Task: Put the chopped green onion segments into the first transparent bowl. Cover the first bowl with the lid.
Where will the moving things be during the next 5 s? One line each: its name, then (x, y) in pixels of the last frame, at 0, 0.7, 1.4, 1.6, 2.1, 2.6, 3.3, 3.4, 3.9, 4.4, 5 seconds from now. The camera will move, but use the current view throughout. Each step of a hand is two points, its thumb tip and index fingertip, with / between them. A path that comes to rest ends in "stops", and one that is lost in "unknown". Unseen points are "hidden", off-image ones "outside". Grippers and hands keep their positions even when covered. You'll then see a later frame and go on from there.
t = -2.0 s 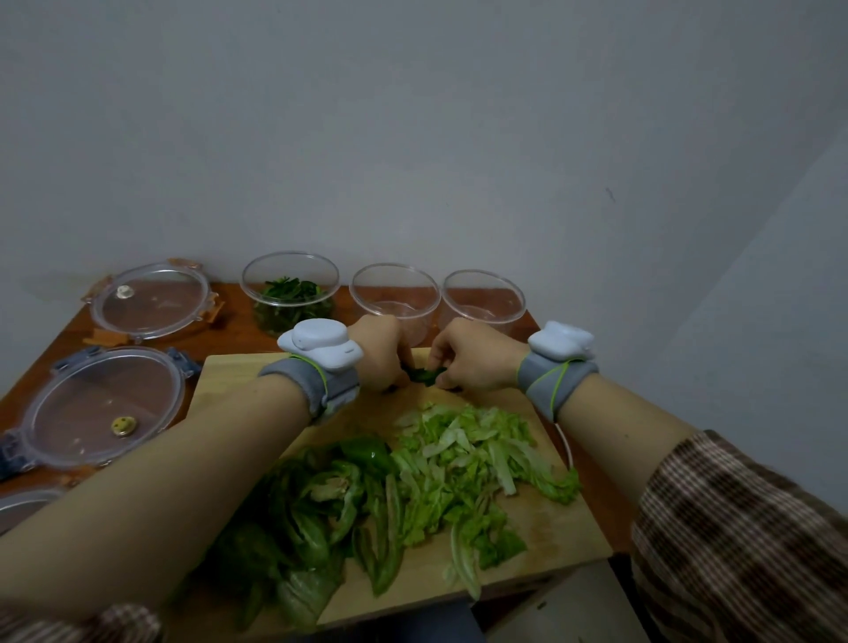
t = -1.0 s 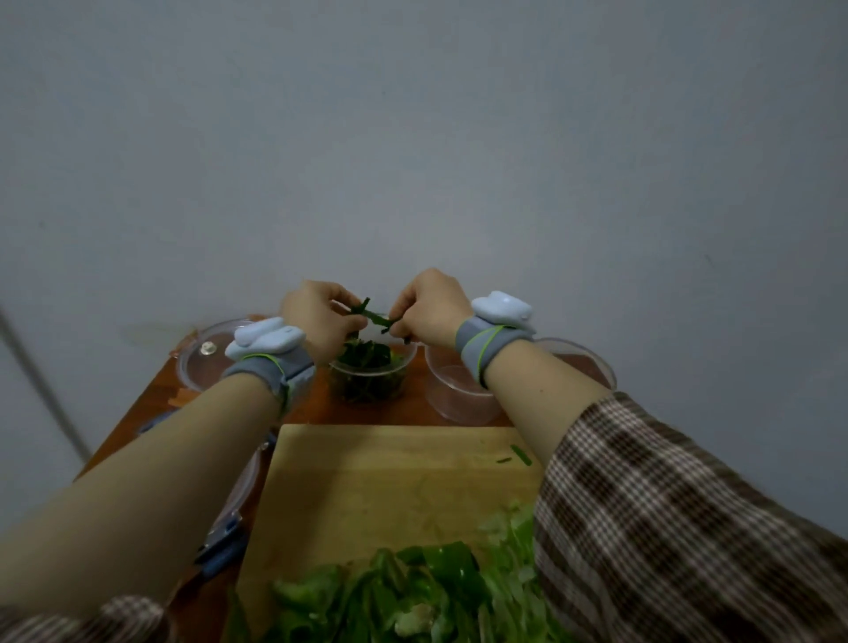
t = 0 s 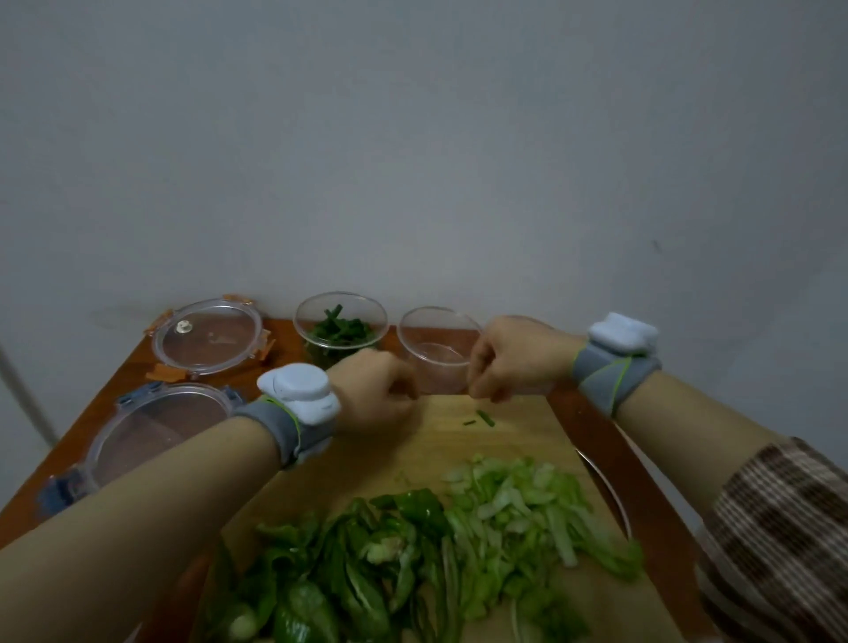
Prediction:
small green onion piece: (485, 418) (482, 410) hidden hidden hidden (470, 348) hidden hidden hidden hidden hidden
clear lid with orange clips: (209, 337) (209, 337) (209, 337) (209, 337) (209, 337) (209, 337) (209, 337) (209, 337) (209, 337) (208, 342) (262, 251)
left hand: (412, 396)/(415, 394) (411, 412)/(400, 388) (413, 411)/(401, 387) (422, 410)/(430, 394) (477, 420)/(469, 411) (416, 323)/(413, 329) (327, 308)/(330, 301) (327, 303)/(325, 302) (196, 289)/(180, 288) (176, 349)/(163, 357) (236, 234)/(244, 251)
right hand: (475, 391)/(472, 390) (485, 417)/(496, 415) (489, 421)/(483, 416) (488, 426)/(487, 423) (502, 432)/(504, 421) (475, 347)/(473, 353) (356, 306)/(352, 301) (350, 311)/(353, 306) (309, 276)/(291, 275) (231, 327)/(241, 306) (318, 260)/(295, 256)

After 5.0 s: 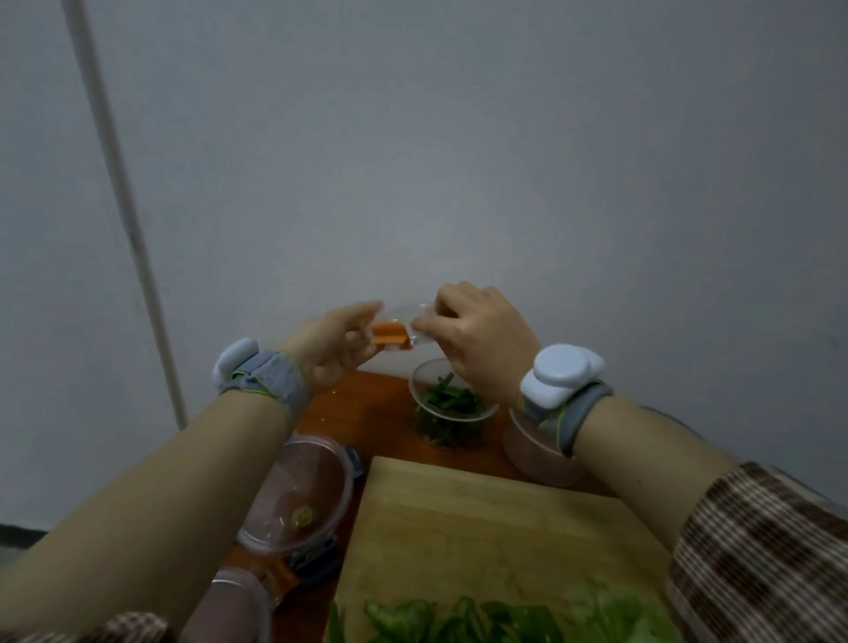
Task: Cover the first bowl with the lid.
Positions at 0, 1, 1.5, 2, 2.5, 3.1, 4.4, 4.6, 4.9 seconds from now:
clear lid with orange clips: (403, 323) (465, 366) (450, 384) (437, 387) (436, 387) (440, 388) (424, 386) (424, 387) (405, 377)
transparent bowl of green onions: (452, 403) (452, 403) (452, 403) (452, 403) (452, 403) (436, 419) (421, 417) (422, 418) (405, 408)
left hand: (377, 302)/(381, 317) (432, 331)/(416, 351) (417, 351)/(402, 364) (415, 351)/(395, 364) (403, 372)/(393, 365) (394, 383)/(383, 363) (390, 373)/(364, 394) (389, 372)/(366, 391) (369, 366)/(353, 355)
right hand: (447, 333)/(428, 328) (491, 337)/(508, 335) (477, 375)/(478, 371) (471, 377)/(483, 362) (475, 370)/(470, 363) (467, 372)/(472, 378) (468, 386)/(477, 392) (467, 394)/(472, 399) (446, 386)/(452, 384)

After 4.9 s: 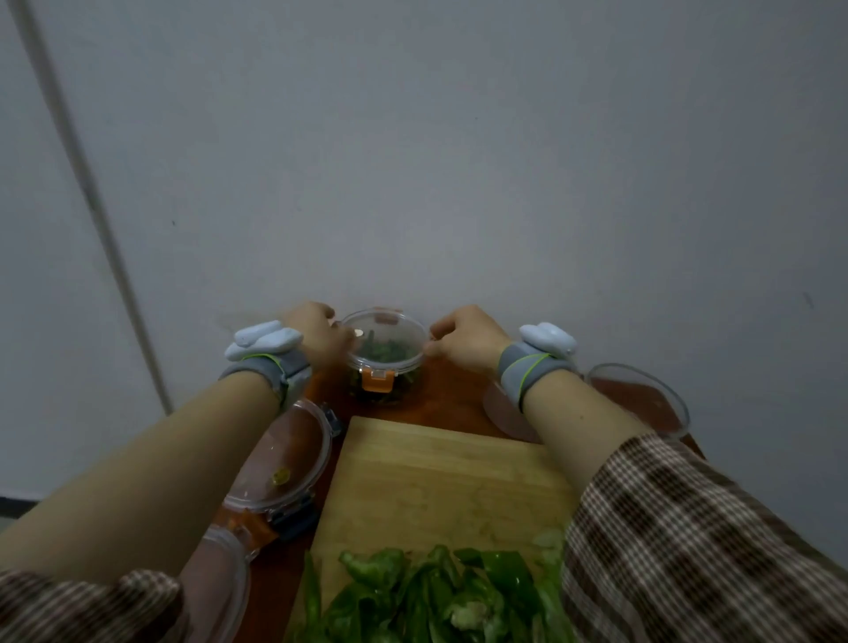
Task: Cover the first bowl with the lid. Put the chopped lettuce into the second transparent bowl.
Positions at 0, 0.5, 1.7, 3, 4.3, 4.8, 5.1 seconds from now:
handful of chopped lettuce: hidden (579, 541) (613, 533) (509, 411) stops
handful of chopped lettuce: hidden hidden hidden (579, 563) (611, 553) (611, 454) (575, 370)
left hand: (346, 326)/(330, 316) (510, 395)/(518, 383) (606, 527)/(594, 510) (509, 372)/(504, 374) (606, 539)/(607, 532) (585, 428)/(594, 428) (547, 344)/(561, 344)
right hand: (424, 345)/(431, 344) (566, 416)/(546, 406) (645, 536)/(638, 521) (539, 381)/(530, 377) (657, 569)/(643, 554) (654, 454)/(645, 441) (610, 367)/(612, 361)

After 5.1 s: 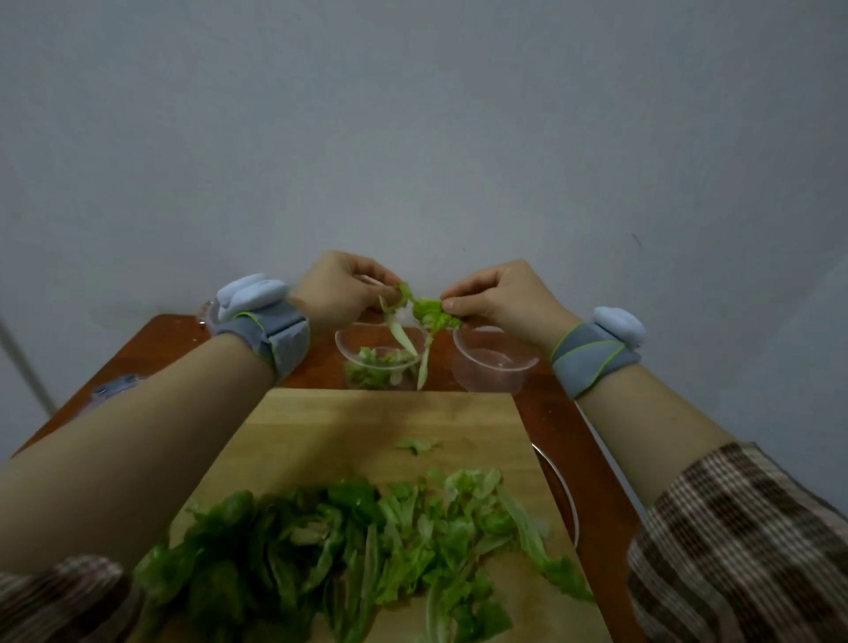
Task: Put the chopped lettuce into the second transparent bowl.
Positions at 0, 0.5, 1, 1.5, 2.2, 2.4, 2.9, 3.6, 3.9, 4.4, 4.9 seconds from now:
handful of chopped lettuce: (421, 317) (385, 356) (386, 363) (386, 363) (386, 363) (386, 363) hidden hidden hidden hidden hidden
handful of chopped lettuce: hidden hidden (475, 488) (475, 488) (488, 494) (487, 486) (497, 415) (395, 319) (392, 340) (381, 354) (381, 354)
left hand: (392, 297)/(399, 293) (378, 320)/(381, 314) (373, 312)/(387, 310) (435, 396)/(438, 391) (474, 482)/(469, 462) (467, 469)/(464, 454) (446, 375)/(443, 372) (382, 302)/(379, 290) (382, 322)/(383, 315) (355, 321)/(368, 321) (352, 309)/(373, 308)
right hand: (445, 310)/(444, 303) (398, 337)/(395, 333) (411, 328)/(410, 327) (480, 433)/(484, 431) (504, 523)/(512, 497) (510, 516)/(511, 504) (496, 419)/(496, 409) (399, 303)/(405, 304) (398, 326)/(401, 314) (406, 342)/(396, 342) (426, 328)/(416, 324)

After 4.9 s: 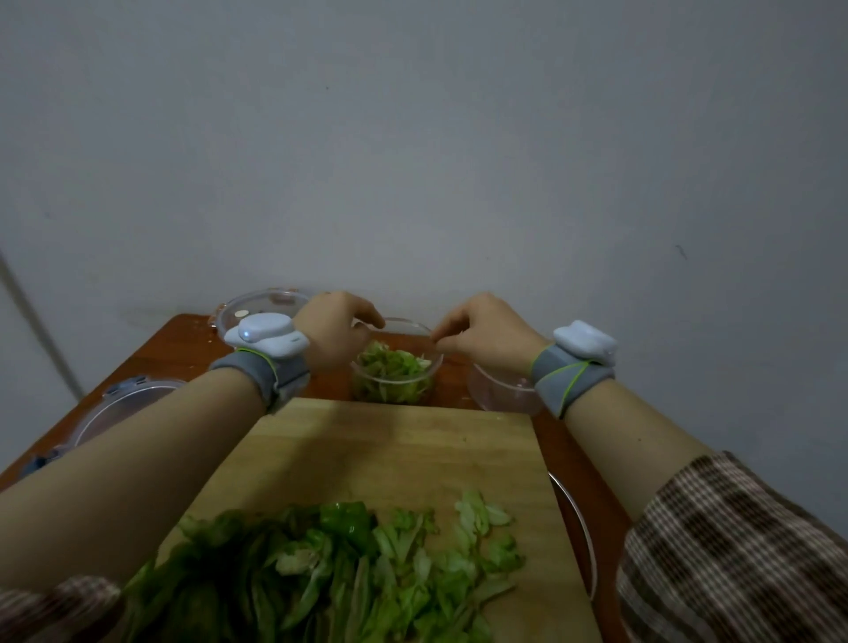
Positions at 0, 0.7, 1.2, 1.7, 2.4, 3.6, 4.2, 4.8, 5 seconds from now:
handful of chopped lettuce: (457, 537) (474, 522) (466, 530) (458, 444) (400, 338) (391, 374) stops
handful of chopped lettuce: hidden hidden hidden (432, 592) (432, 592) (432, 592) (440, 588) (448, 546) (445, 549)
left hand: (361, 321)/(383, 319) (477, 555)/(452, 495) (455, 554)/(451, 529) (447, 437)/(450, 431) (390, 326)/(384, 318) (438, 478)/(437, 471) (441, 572)/(423, 523) (437, 515)/(439, 501) (432, 504)/(443, 497)
right hand: (437, 344)/(428, 339) (488, 568)/(449, 478) (487, 549)/(497, 539) (494, 440)/(491, 421) (412, 344)/(409, 327) (475, 512)/(451, 481) (468, 569)/(460, 538) (480, 527)/(474, 507) (478, 542)/(464, 502)

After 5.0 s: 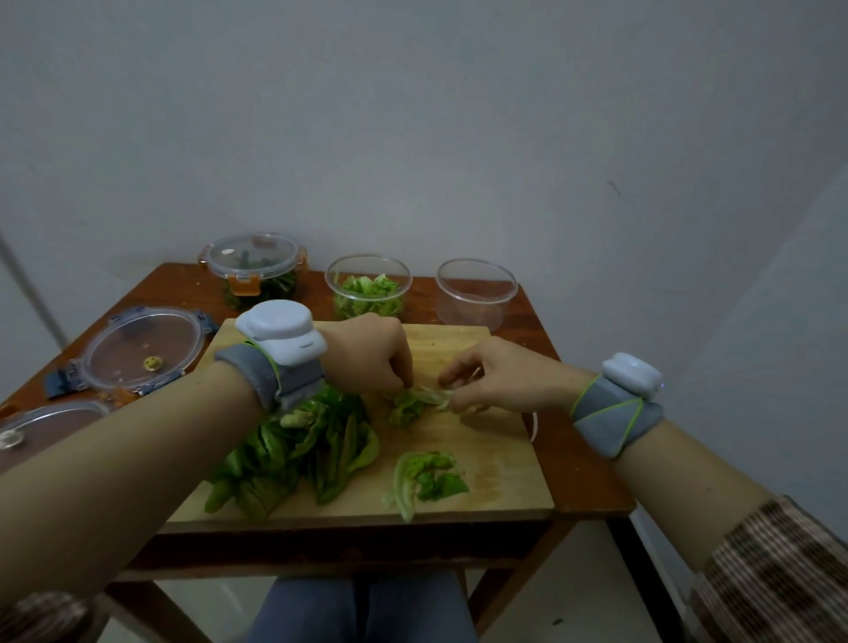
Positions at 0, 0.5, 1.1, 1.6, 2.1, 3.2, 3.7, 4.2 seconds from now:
handful of chopped lettuce: (417, 402) (420, 399) (407, 303) (371, 251) (368, 276) (362, 303) stops
handful of chopped lettuce: (428, 479) (428, 479) (428, 479) (428, 479) (428, 479) (426, 471) (439, 406) (434, 409)
left hand: (407, 378)/(416, 379) (411, 402)/(409, 390) (392, 313)/(390, 312) (363, 254)/(359, 251) (356, 268)/(355, 277) (394, 451)/(363, 437) (415, 406)/(404, 411) (411, 428)/(415, 410)
right hand: (445, 404)/(433, 382) (437, 401)/(437, 392) (434, 324)/(436, 309) (382, 267)/(383, 259) (380, 277)/(381, 281) (434, 493)/(407, 439) (451, 410)/(454, 404) (426, 432)/(417, 390)

